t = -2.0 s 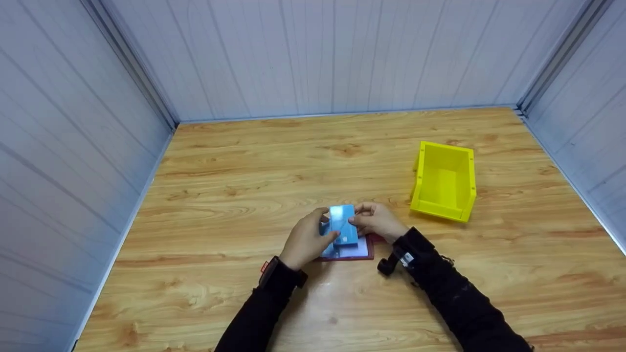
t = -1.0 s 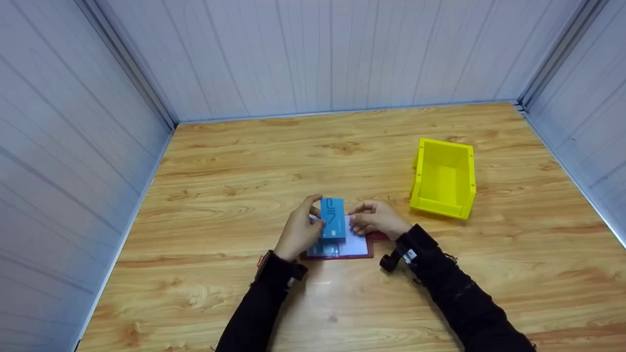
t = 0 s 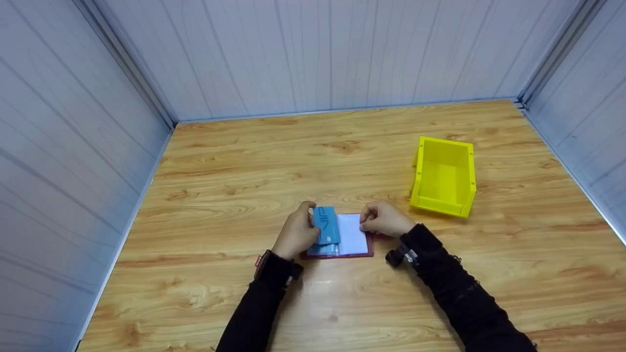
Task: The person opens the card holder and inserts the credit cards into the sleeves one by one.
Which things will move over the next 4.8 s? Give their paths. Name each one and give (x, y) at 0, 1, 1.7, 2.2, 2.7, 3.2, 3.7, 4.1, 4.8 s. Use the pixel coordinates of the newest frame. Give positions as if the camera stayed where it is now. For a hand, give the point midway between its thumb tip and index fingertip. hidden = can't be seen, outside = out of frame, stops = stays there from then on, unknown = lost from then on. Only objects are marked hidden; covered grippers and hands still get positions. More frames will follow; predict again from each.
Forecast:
blue credit card: (327, 226) (326, 227) (327, 226) (327, 227) (325, 222) (326, 223) (330, 232) (332, 235) (342, 234)
left hand: (312, 215) (314, 217) (315, 217) (315, 218) (311, 215) (313, 215) (317, 223) (318, 224) (329, 224)

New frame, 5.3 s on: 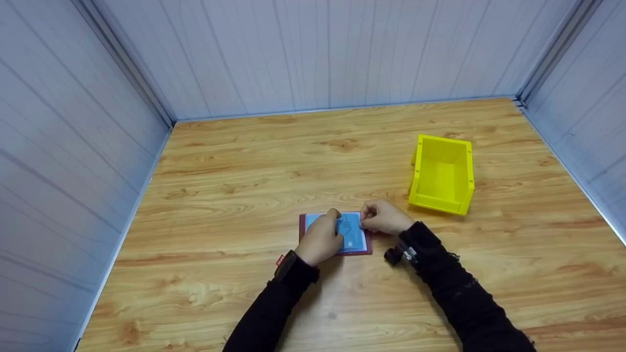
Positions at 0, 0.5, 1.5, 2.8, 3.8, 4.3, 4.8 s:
red card holder with strap: (336, 234) (336, 234) (335, 233) (348, 234) stops
left hand: (337, 224) (341, 231) (313, 218) (337, 214) (351, 234) stops
right hand: (358, 223) (358, 222) (358, 224) (358, 224) (363, 222) (367, 225) (378, 233)

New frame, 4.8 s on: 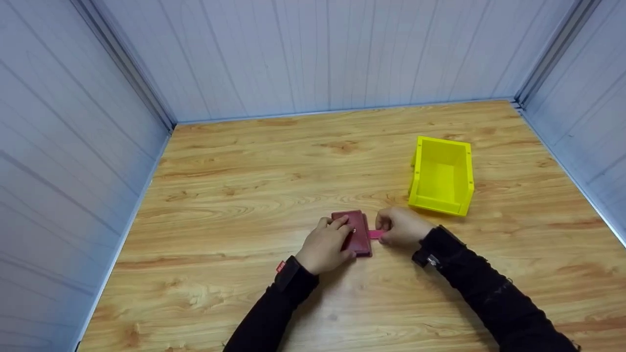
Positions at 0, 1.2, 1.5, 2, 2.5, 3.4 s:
right hand: (378, 234) (355, 231) (352, 231) stops

